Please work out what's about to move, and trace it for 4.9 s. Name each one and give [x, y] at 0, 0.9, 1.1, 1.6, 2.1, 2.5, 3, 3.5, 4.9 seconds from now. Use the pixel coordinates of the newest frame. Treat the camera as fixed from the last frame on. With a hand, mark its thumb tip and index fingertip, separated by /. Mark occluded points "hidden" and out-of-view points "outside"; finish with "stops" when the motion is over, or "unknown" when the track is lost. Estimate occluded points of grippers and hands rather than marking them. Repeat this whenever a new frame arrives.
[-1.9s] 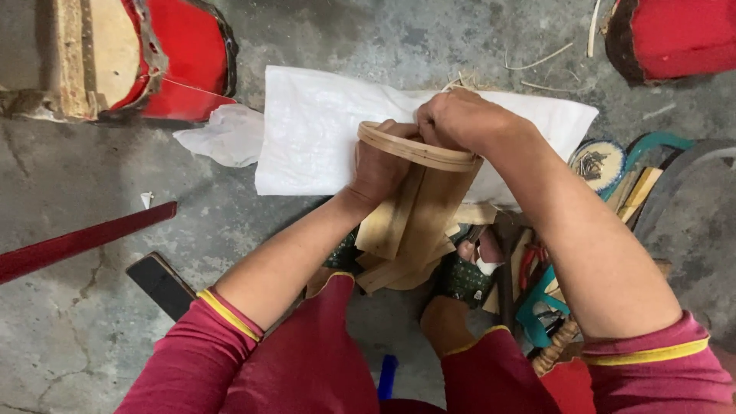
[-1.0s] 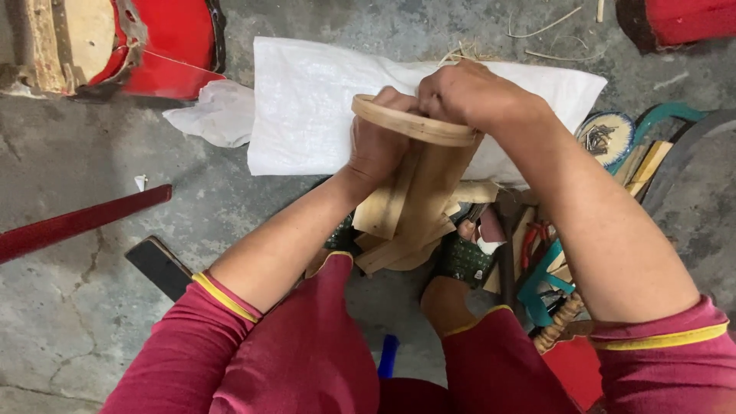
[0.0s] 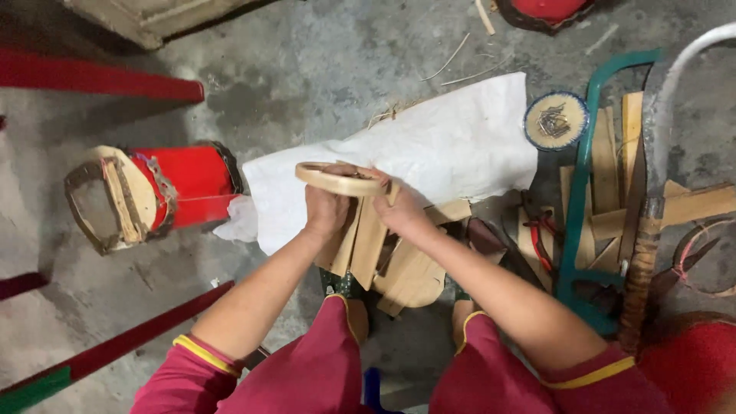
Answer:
bamboo hoop with wooden slats: [354, 210] [351, 203] [348, 203] [346, 205] [342, 205] [340, 203] [337, 207] [336, 206] [346, 210]
left hand: [353, 177]/[358, 172] [351, 173]/[351, 172] [347, 174]/[348, 174] [347, 174]/[346, 174] [347, 167]/[349, 170] [338, 168]/[341, 167] [340, 169]/[339, 172] [336, 169]/[336, 171] [347, 176]/[346, 179]
right hand: [368, 197]/[376, 184] [373, 158]/[372, 166] [356, 158]/[357, 166] [368, 158]/[366, 163] [385, 139]/[373, 141] [343, 107]/[342, 105] [327, 97]/[333, 102] [326, 98]/[336, 106] [359, 159]/[359, 160]

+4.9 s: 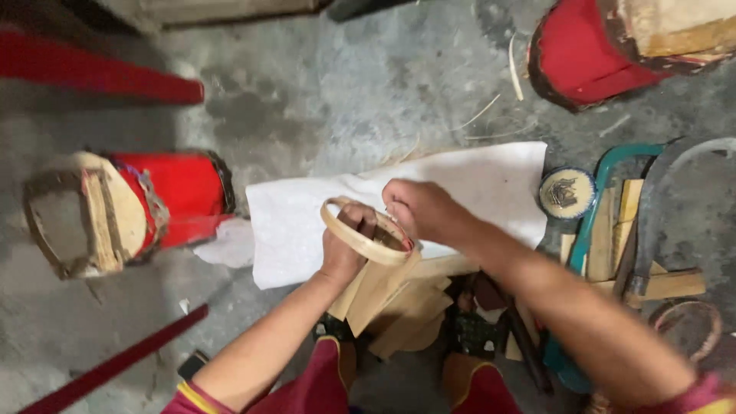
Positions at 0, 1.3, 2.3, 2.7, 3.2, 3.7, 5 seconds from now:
right hand: [392, 206]/[391, 207] [379, 211]/[375, 220] [443, 187]/[422, 179] [641, 288]/[636, 268] [408, 221]/[405, 224] [366, 227]/[380, 228] [367, 231]/[378, 225]

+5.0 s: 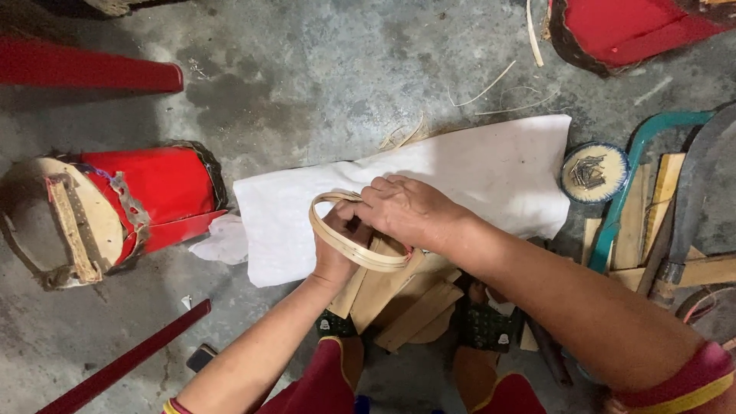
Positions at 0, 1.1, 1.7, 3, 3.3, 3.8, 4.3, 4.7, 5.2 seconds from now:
claw hammer: [543, 343] [543, 343] [535, 286] [424, 250] [426, 248] [424, 245] [447, 246] [428, 245] [432, 250]
right hand: [363, 222]/[374, 216] [421, 192]/[424, 172] [529, 306]/[529, 278] [425, 266]/[412, 228] [429, 261]/[419, 225] [431, 260]/[420, 225] [445, 258]/[434, 220] [429, 258]/[414, 224] [431, 260]/[415, 224]

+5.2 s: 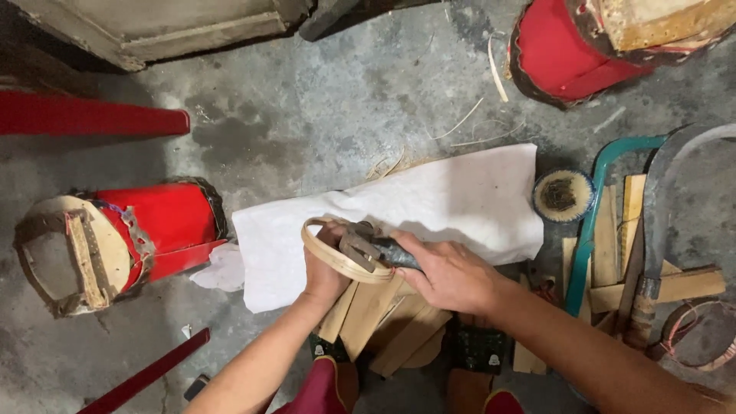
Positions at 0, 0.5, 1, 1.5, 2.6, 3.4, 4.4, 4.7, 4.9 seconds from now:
claw hammer: [398, 255] [415, 250] [432, 243] [409, 259] [409, 249] [416, 250] [412, 231] [418, 226] [413, 230]
left hand: [357, 237]/[355, 237] [362, 238]/[361, 237] [355, 238]/[360, 235] [359, 240]/[359, 236] [360, 238]/[358, 239] [361, 242]/[358, 232] [362, 242]/[358, 242] [366, 250]/[363, 241] [369, 252]/[363, 239]
right hand: [405, 270]/[391, 237] [415, 265]/[402, 226] [429, 256]/[422, 223] [413, 272]/[404, 248] [416, 260]/[401, 229] [417, 264]/[401, 228] [424, 250]/[408, 218] [426, 243]/[413, 209] [421, 245]/[408, 211]

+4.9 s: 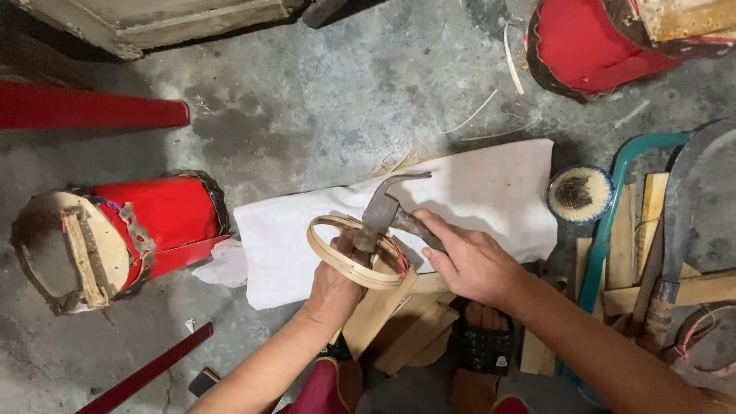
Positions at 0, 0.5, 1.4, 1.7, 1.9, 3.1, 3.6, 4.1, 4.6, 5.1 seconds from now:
bamboo hoop with wooden slats: [366, 277] [365, 277] [398, 283] [379, 279] [376, 275] [400, 268] [397, 271] [375, 272] [374, 264] [374, 266]
claw hammer: [422, 232] [415, 243] [501, 225] [512, 221] stops
left hand: [375, 253]/[369, 239] [377, 258]/[368, 234] [380, 265]/[371, 246] [371, 245]/[365, 237] [372, 237]/[360, 235] [371, 227]/[380, 215] [386, 238]/[384, 211] [373, 237]/[369, 229] [388, 259]/[356, 214] [380, 260]/[368, 227]
right hand: [430, 249]/[417, 213] [426, 256]/[408, 218] [492, 232]/[504, 203] [441, 289]/[439, 237] [416, 293]/[407, 239] [437, 274]/[426, 240] [423, 247]/[420, 232] [409, 254]/[405, 233] stops

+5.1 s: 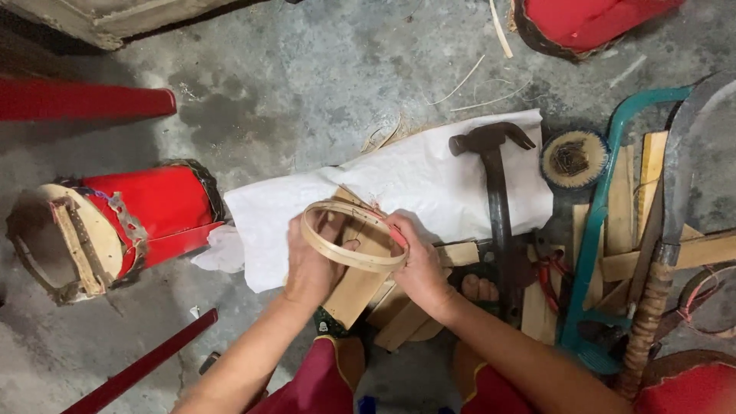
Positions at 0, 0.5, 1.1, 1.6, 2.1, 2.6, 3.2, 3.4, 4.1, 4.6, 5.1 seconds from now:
bamboo hoop with wooden slats: [354, 251] [356, 246] [348, 242] [350, 243] [350, 243] [348, 244] [350, 242] [352, 240] [337, 230] [336, 229] [372, 216]
left hand: [362, 245]/[347, 212] [361, 230]/[350, 212] [364, 220]/[348, 192] [361, 227]/[356, 195] [368, 228]/[350, 198] [363, 224]/[350, 204] [367, 222]/[361, 213] [362, 209]/[360, 205] [361, 209]/[361, 200] [361, 201]/[361, 203] [368, 202]/[368, 206]
right hand: [390, 234]/[379, 212] [391, 249]/[386, 218] [393, 261]/[388, 219] [386, 274]/[388, 226] [386, 266]/[389, 220] [382, 267]/[387, 222] [386, 268]/[388, 222] [390, 267]/[391, 221] [370, 263]/[385, 225] [403, 221]/[387, 213] [397, 218]/[409, 212]

